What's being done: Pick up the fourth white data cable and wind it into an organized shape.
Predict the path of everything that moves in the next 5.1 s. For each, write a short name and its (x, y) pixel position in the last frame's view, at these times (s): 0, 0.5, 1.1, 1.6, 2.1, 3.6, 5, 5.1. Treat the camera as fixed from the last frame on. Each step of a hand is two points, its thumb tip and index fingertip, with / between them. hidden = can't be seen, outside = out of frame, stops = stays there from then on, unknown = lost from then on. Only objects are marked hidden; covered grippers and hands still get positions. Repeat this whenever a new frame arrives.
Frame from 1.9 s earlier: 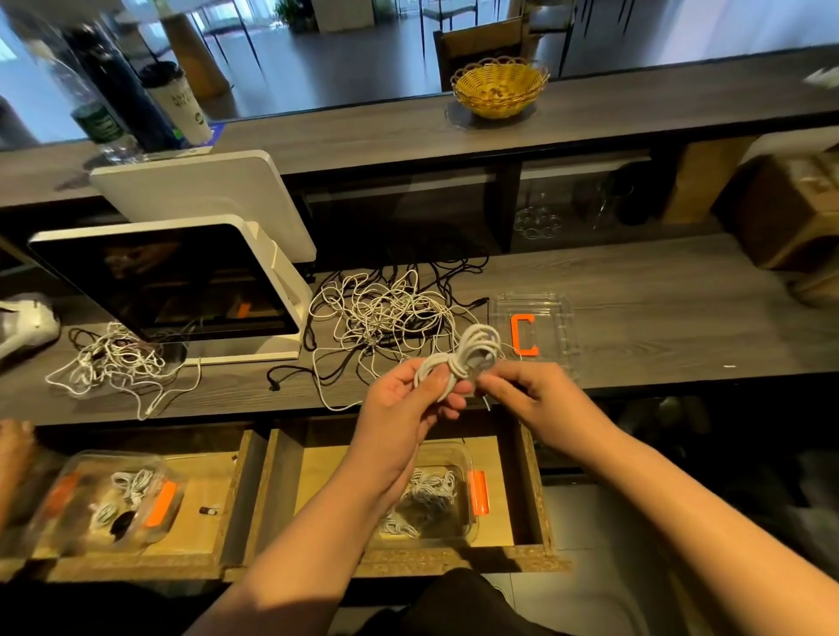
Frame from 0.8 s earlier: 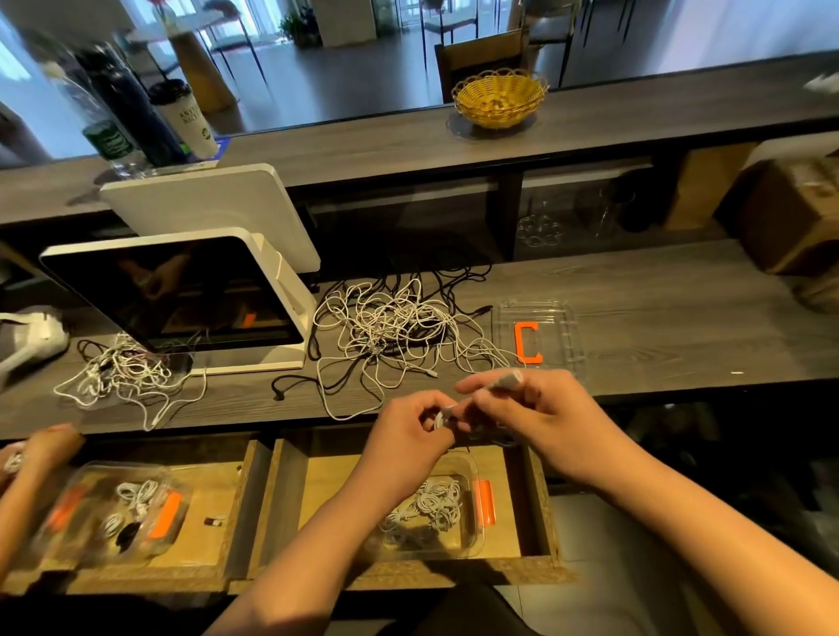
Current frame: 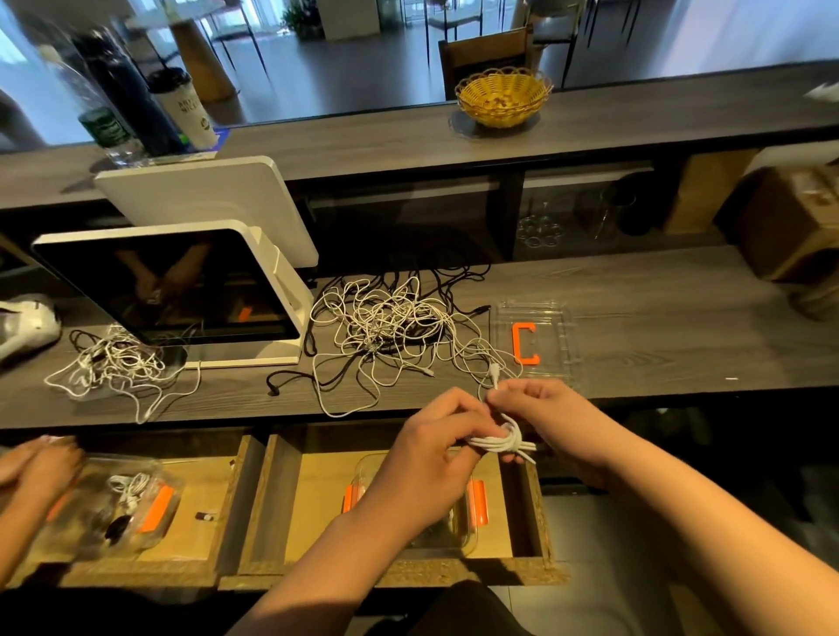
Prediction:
white data cable: (499, 439) (475, 417) (470, 422) (462, 431) (456, 420) (452, 438) (477, 418) (477, 416)
left hand: (480, 441)/(506, 428) (489, 394)/(498, 418) (474, 403)/(483, 398) (463, 402)/(457, 392) (457, 410)/(448, 398) (427, 421)/(439, 414) (408, 371)/(404, 411) (405, 370)/(402, 402)
right hand: (489, 391)/(479, 416) (495, 364)/(488, 384) (492, 400)/(460, 389) (475, 400)/(454, 390) (466, 419)/(465, 404) (455, 418)/(433, 409) (419, 396)/(418, 382) (428, 394)/(418, 383)

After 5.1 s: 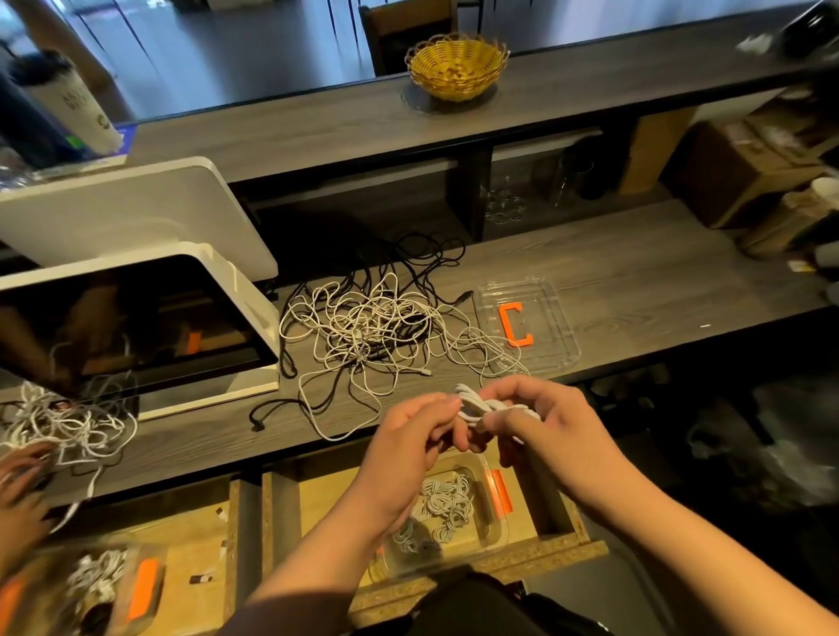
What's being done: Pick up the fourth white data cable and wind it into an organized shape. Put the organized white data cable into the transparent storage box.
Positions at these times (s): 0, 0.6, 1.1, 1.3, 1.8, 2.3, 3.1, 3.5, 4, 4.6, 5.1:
white data cable: (488, 409) (488, 406) (470, 433) (460, 464) (446, 486) (451, 501) (451, 501) (451, 501) hidden hidden hidden
white data cable: hidden hidden hidden hidden (346, 418) (346, 418) (316, 389) (340, 377) (381, 361) (436, 331) (391, 283)
left hand: (460, 397)/(468, 437) (452, 392)/(430, 432) (453, 436)/(458, 424) (447, 466)/(449, 454) (443, 483)/(437, 481) (397, 467)/(400, 472) (328, 411)/(331, 418) (360, 403)/(366, 403) (392, 392)/(381, 355) (430, 388)/(415, 374) (313, 343)/(336, 349)
right hand: (487, 418)/(473, 407) (504, 408)/(475, 403) (475, 437)/(478, 430) (463, 468)/(474, 461) (467, 481)/(480, 464) (433, 448)/(438, 452) (350, 384)/(340, 387) (363, 379)/(351, 387) (390, 359)/(400, 376) (466, 299)/(457, 320) (462, 289)/(456, 313)

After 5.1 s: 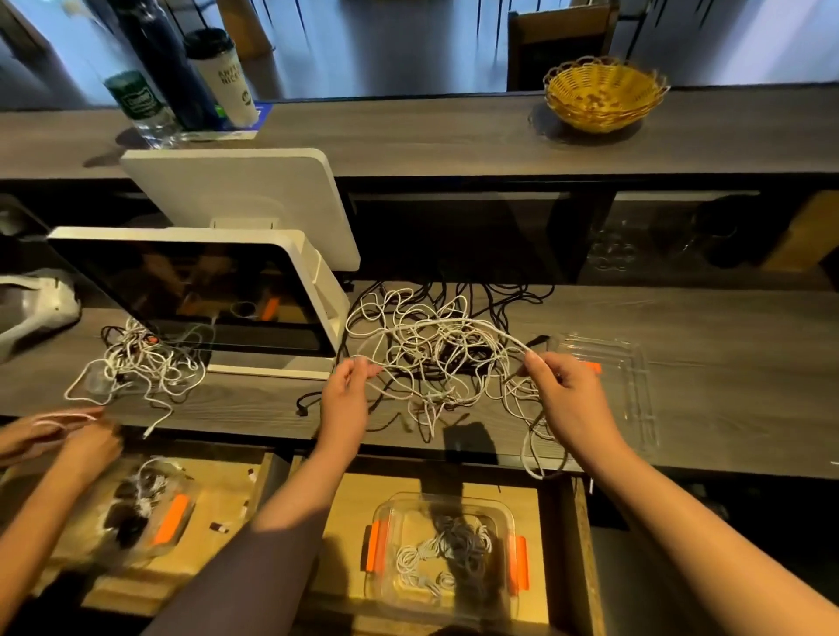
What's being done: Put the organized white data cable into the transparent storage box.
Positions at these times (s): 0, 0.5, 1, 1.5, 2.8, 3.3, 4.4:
white data cable: (452, 324) (425, 354) (434, 427) (474, 445) (495, 513) (474, 520) (550, 581)
left hand: (361, 359)/(382, 370) (364, 336)/(389, 365) (410, 389)/(427, 432) (407, 434)/(410, 468) (467, 435)/(509, 451) (413, 423)/(473, 393) (534, 457)/(557, 574)
right hand: (527, 351)/(513, 373) (471, 372)/(471, 374) (441, 409)/(450, 432) (539, 450)/(525, 483) (505, 515)/(502, 548) (508, 537)/(510, 573) (514, 564)/(520, 556)

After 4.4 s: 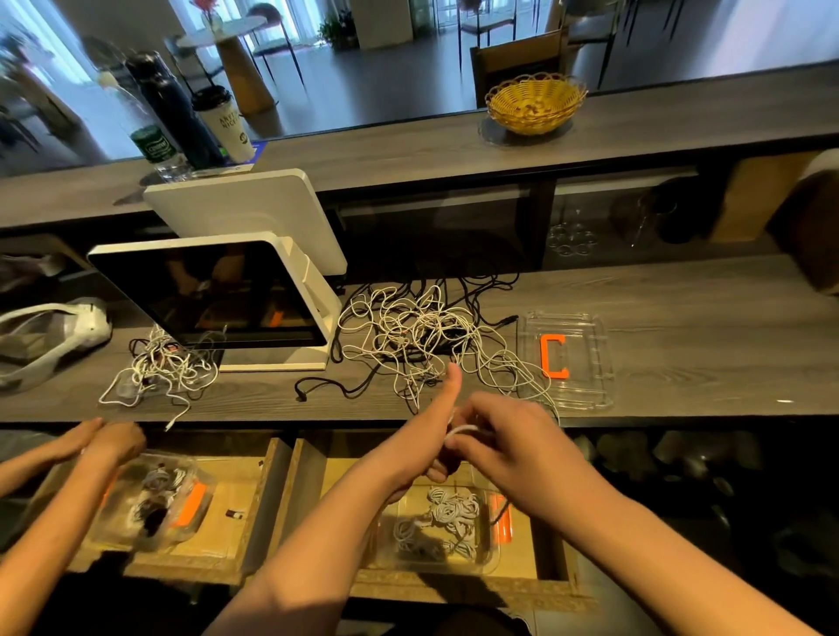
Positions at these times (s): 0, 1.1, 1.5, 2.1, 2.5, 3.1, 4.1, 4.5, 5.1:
white data cable: (459, 431) (409, 399) (403, 383) (413, 401) (434, 385) (467, 428) (431, 402) (423, 406) (424, 418)
left hand: (457, 359)/(478, 444) (368, 357)/(406, 342) (353, 347)/(386, 327) (367, 350)/(409, 344) (446, 352)/(451, 382) (448, 363)/(508, 408) (401, 370)/(439, 352) (391, 373)/(418, 363) (429, 380)/(452, 389)
right hand: (444, 437)/(450, 433) (481, 394)/(478, 412) (463, 417)/(460, 430) (439, 454)/(433, 460) (459, 438)/(443, 436) (460, 426)/(488, 410) (501, 402)/(501, 416) (481, 429)/(478, 440) (451, 479)/(445, 486)

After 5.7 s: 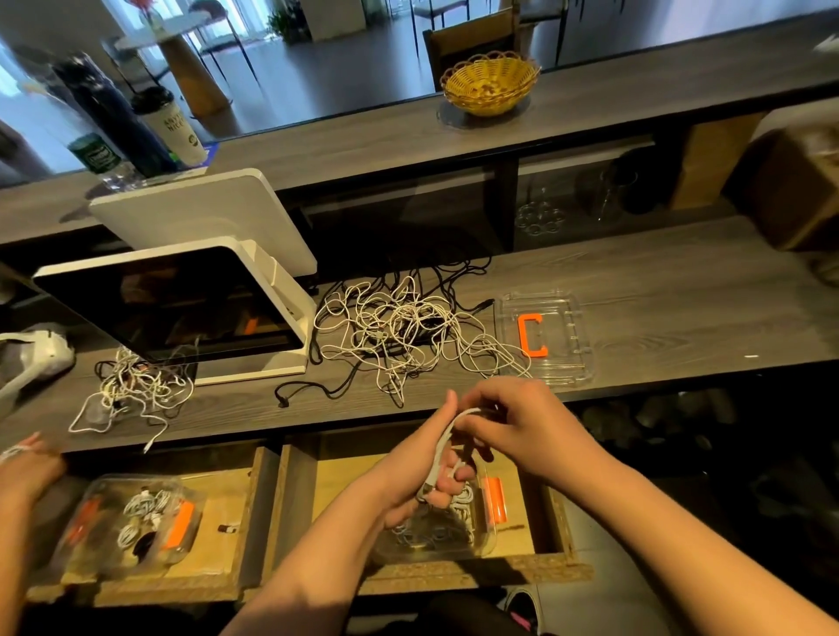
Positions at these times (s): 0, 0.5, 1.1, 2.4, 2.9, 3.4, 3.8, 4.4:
white data cable: (442, 452) (443, 475) (435, 430) (413, 408) (419, 410) (406, 390) (400, 377) (428, 396)
left hand: (461, 393)/(489, 440) (466, 463)/(479, 509) (412, 377)/(457, 365) (408, 377)/(422, 374) (422, 376)/(426, 409) (381, 352)/(393, 388) (373, 345)/(392, 382) (432, 363)/(431, 405)
right hand: (456, 420)/(454, 413) (460, 425)/(466, 419) (451, 402)/(448, 392) (410, 439)/(416, 438) (423, 436)/(426, 436) (432, 379)/(434, 406) (404, 427)/(415, 436) (420, 401)/(446, 397)

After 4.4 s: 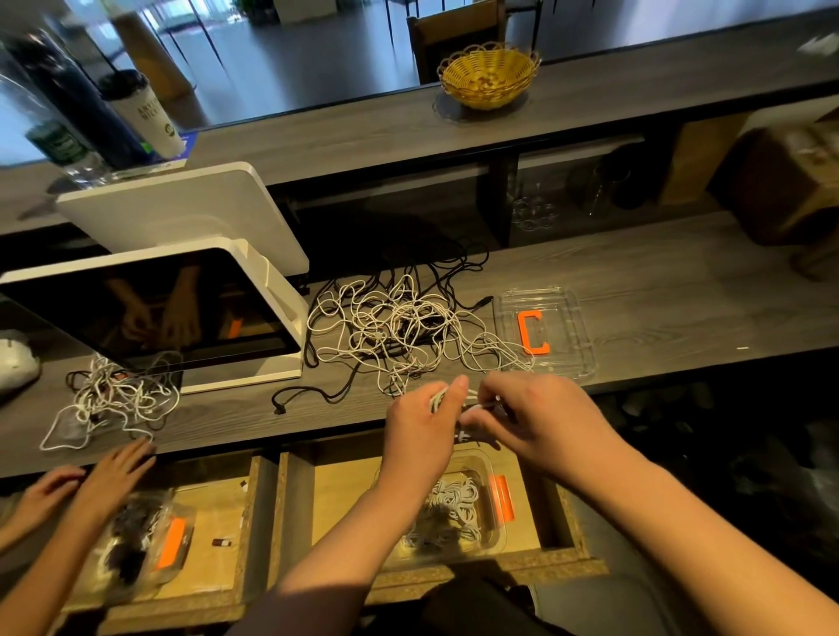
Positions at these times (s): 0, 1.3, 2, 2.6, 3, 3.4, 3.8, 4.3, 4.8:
white data cable: (461, 407) (463, 412) (455, 409) (483, 404) (461, 373) (470, 372) (459, 355) (459, 354) (464, 360)
left hand: (462, 372)/(460, 414) (425, 367)/(435, 424) (453, 378)/(438, 430) (458, 375)/(478, 423) (434, 370)/(456, 400) (449, 356)/(451, 389) (443, 348)/(458, 363) (464, 351)/(473, 355) (472, 362)/(480, 354)
right hand: (460, 415)/(481, 408) (455, 429)/(459, 465) (458, 406)/(458, 422) (476, 404)/(478, 401) (476, 397)/(463, 386) (454, 406)/(450, 404) (451, 386)/(440, 369) (467, 348)/(464, 347) (479, 333)/(460, 332)

